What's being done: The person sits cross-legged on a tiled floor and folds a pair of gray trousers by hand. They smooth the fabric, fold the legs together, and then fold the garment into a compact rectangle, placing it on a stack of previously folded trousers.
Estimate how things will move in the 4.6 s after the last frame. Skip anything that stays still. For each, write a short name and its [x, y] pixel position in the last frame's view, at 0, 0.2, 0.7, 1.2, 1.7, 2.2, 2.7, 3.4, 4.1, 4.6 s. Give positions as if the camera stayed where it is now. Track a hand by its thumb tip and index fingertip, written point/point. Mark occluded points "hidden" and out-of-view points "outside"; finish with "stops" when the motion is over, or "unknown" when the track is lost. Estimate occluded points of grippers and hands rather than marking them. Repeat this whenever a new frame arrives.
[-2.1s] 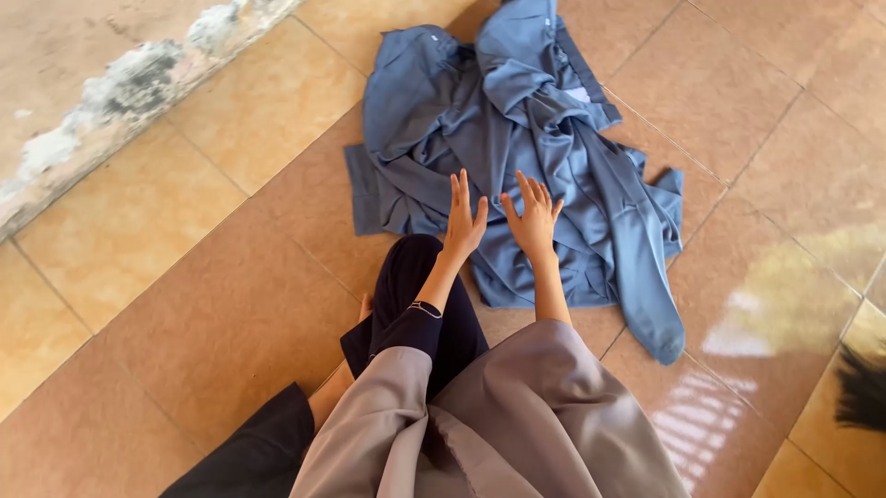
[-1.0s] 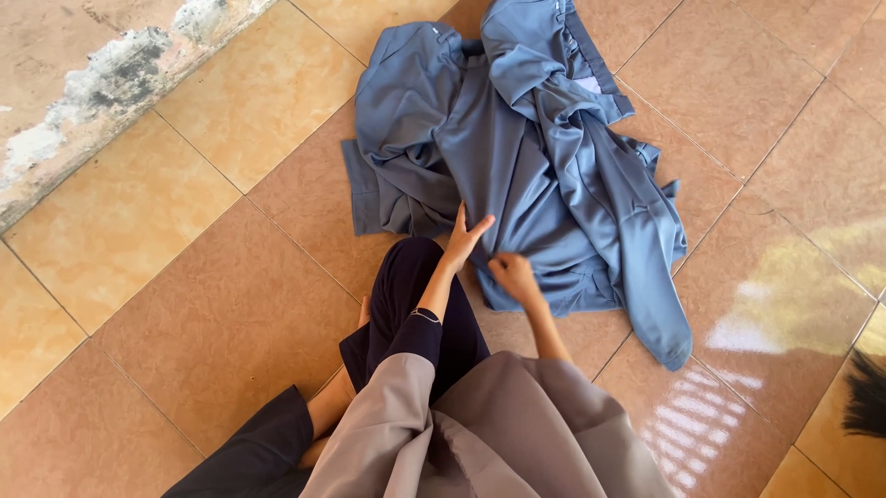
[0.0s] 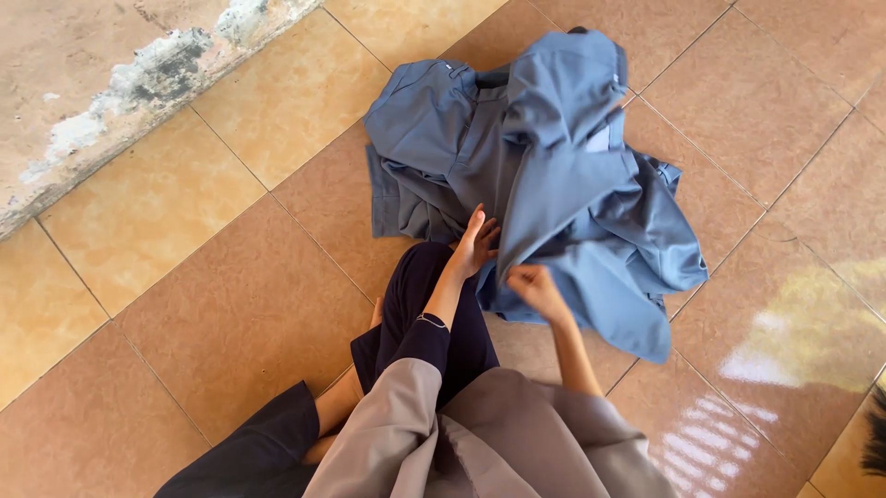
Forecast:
gray trousers: [570, 180] [567, 203] [566, 204] [551, 202] [409, 196] [136, 324] [185, 325] [191, 310] [194, 329] [212, 311]
left hand: [483, 208]/[483, 205] [520, 257]/[510, 226] [492, 276]/[515, 269] [510, 263]/[502, 207] [406, 251]/[368, 213] [222, 352]/[141, 343] [273, 348]/[219, 339] [304, 354]/[304, 350] [249, 352]/[229, 353] [254, 325]/[233, 322]
right hand: [511, 283]/[507, 287] [484, 326]/[483, 338] [543, 243]/[596, 184] [526, 233]/[520, 217] [424, 235]/[413, 208] [256, 311]/[222, 277] [294, 287]/[308, 270] [272, 311]/[277, 299] [330, 266]/[324, 266] [303, 333]/[302, 284]

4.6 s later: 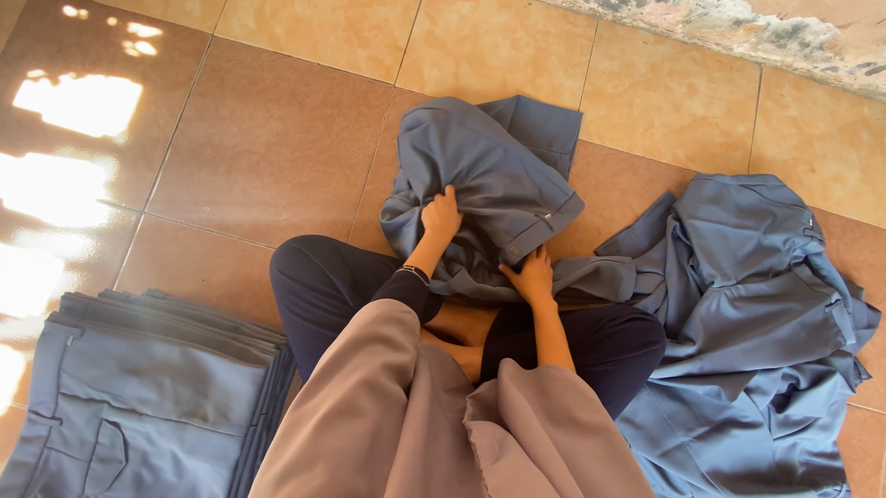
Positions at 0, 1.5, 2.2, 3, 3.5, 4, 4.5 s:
gray trousers: [485, 187] [496, 217] [486, 229] [483, 234] [500, 227] [462, 209] [440, 193]
left hand: [458, 211]/[450, 193] [486, 221]/[477, 204] [458, 233]/[442, 230] [469, 232]/[464, 235] [458, 158]/[450, 178] [477, 146]/[454, 148] [391, 82]/[383, 84]
right hand: [497, 266]/[534, 237] [578, 244]/[561, 224] [551, 239]/[547, 246] [569, 241]/[580, 232] [598, 199]/[610, 189] [464, 199]/[456, 168] [496, 250]/[489, 232]

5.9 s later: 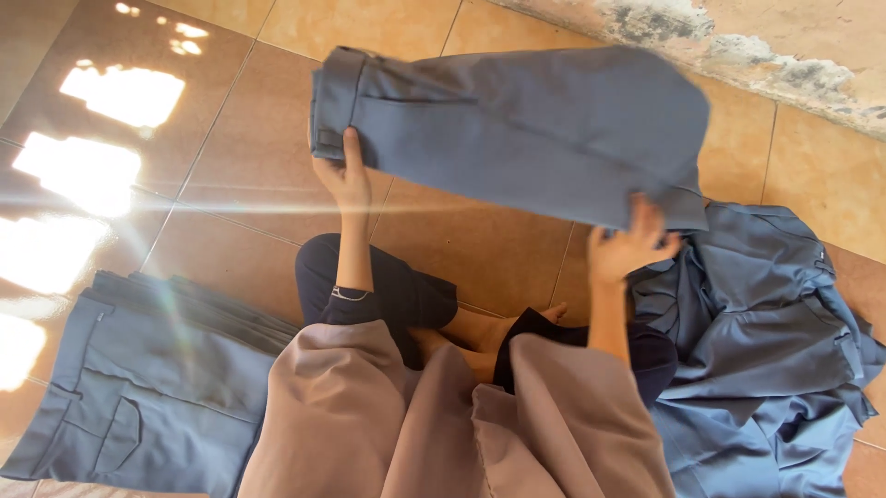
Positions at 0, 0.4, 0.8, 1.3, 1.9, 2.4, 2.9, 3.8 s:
gray trousers: [519, 131] [507, 192] [508, 189] [514, 200] [472, 181] [467, 171] [440, 180] [445, 184]
left hand: [346, 128]/[323, 109] [421, 211]/[405, 196] [493, 272]/[504, 256] [452, 216]/[451, 211] [465, 149]/[462, 155] [413, 132]/[410, 139] [412, 140]/[410, 153] [435, 162]/[429, 171]
right hand: [611, 220]/[638, 193] [531, 260]/[531, 261] [531, 256]/[533, 257] [533, 249]/[538, 249] [591, 238]/[585, 237] [566, 202]/[567, 194] [532, 178]/[539, 177] [480, 229]/[485, 214]

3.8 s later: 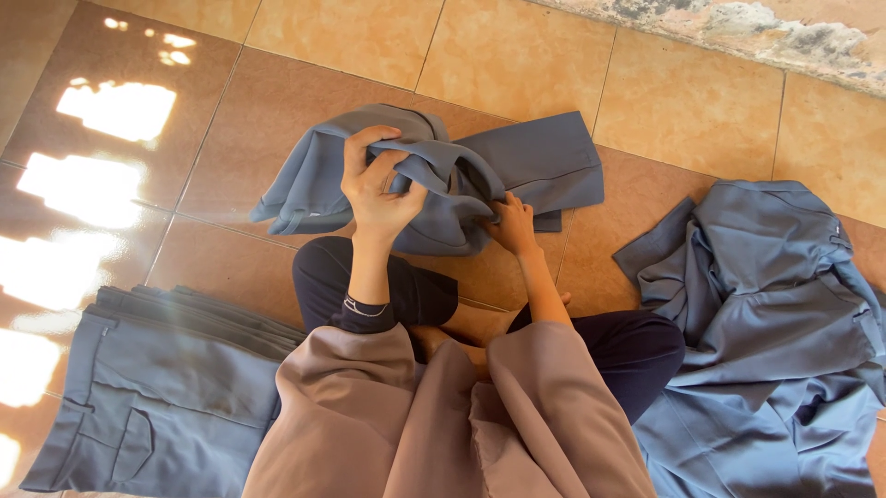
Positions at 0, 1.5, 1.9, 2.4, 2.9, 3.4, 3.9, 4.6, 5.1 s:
gray trousers: [436, 177] [481, 194] [469, 189] [462, 192] [462, 193] [455, 194] [452, 194] [469, 184] [470, 197]
left hand: [417, 156]/[412, 165] [383, 144]/[385, 133] [378, 150]/[378, 141] [365, 150]/[365, 140] [366, 152]/[366, 142] [348, 148]/[348, 138] [350, 149]/[349, 140] [350, 149]/[351, 137] [374, 147]/[375, 137]
right hand: [478, 221]/[483, 205] [586, 239]/[597, 237] [623, 132]/[617, 113] [553, 245]/[568, 228] [516, 276]/[513, 267] [506, 284]/[517, 273] [518, 272]/[527, 251] [641, 215]/[641, 217] [615, 235]/[611, 240]

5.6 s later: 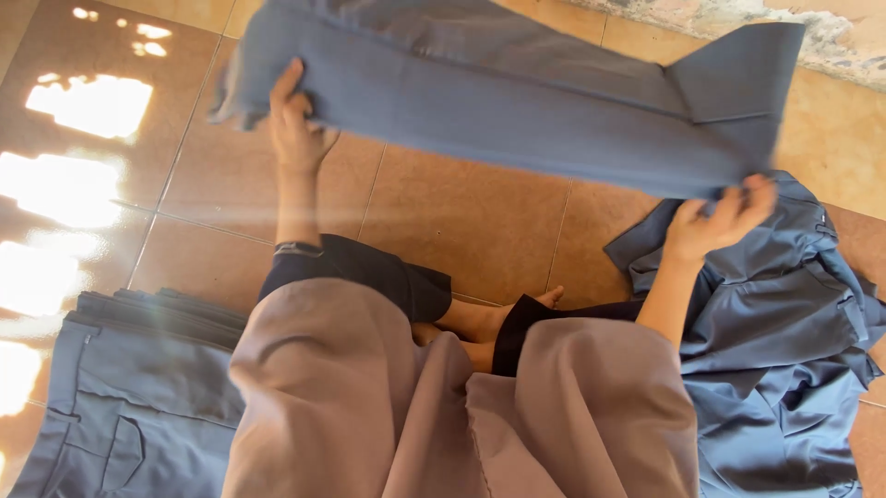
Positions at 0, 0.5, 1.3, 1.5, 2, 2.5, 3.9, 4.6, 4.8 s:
gray trousers: [505, 97] [450, 166] [394, 154] [389, 155] [395, 155] [392, 154] [397, 164] stops
left hand: [327, 107]/[306, 110] [418, 225]/[410, 190] [358, 208]/[347, 180] [404, 222]/[403, 179] [445, 240]/[438, 203] [439, 236]/[404, 186] [430, 232]/[412, 193] [430, 235]/[436, 203] [435, 240]/[435, 202]
right hand: [720, 201]/[726, 192] [550, 249]/[551, 244] [544, 246]/[567, 226] [531, 244]/[535, 222] [510, 223]/[525, 215] [532, 233]/[544, 227] [503, 216]/[479, 217] [549, 227]/[562, 210] [567, 249]/[591, 238]

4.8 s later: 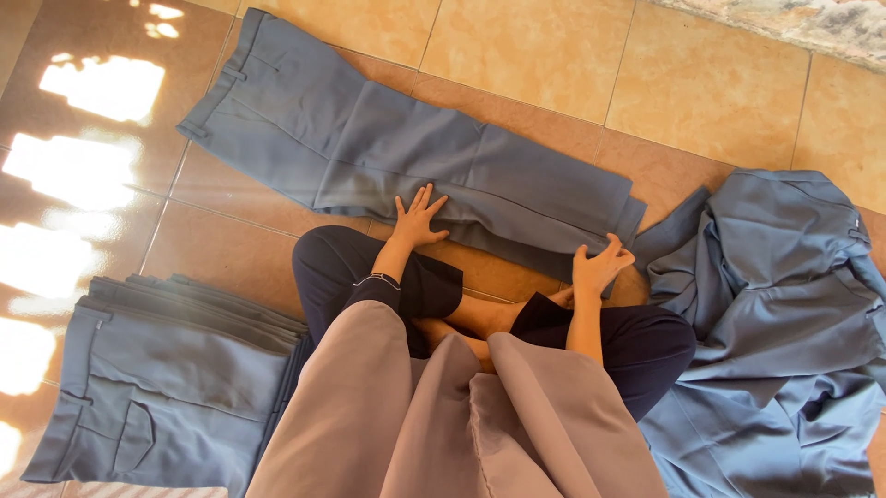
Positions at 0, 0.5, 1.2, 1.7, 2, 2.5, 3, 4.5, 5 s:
gray trousers: [413, 155] [402, 150] [394, 146] [395, 145] [396, 149] [448, 153] [417, 147] [392, 136] [537, 182]
left hand: [447, 234]/[448, 195] [439, 219]/[414, 176] [437, 222]/[440, 196] [438, 225]/[440, 188] [448, 229]/[442, 193] [444, 222]/[434, 189] [469, 209]/[471, 205] [405, 197]/[387, 177] [421, 201]/[405, 170]
right hand: [583, 248]/[609, 237] [541, 241]/[568, 223] [585, 239]/[601, 233] [586, 242]/[607, 238] [605, 230]/[608, 240] [688, 227]/[695, 232] [520, 221]/[538, 204] [538, 210]/[538, 207] [685, 237]/[715, 232]

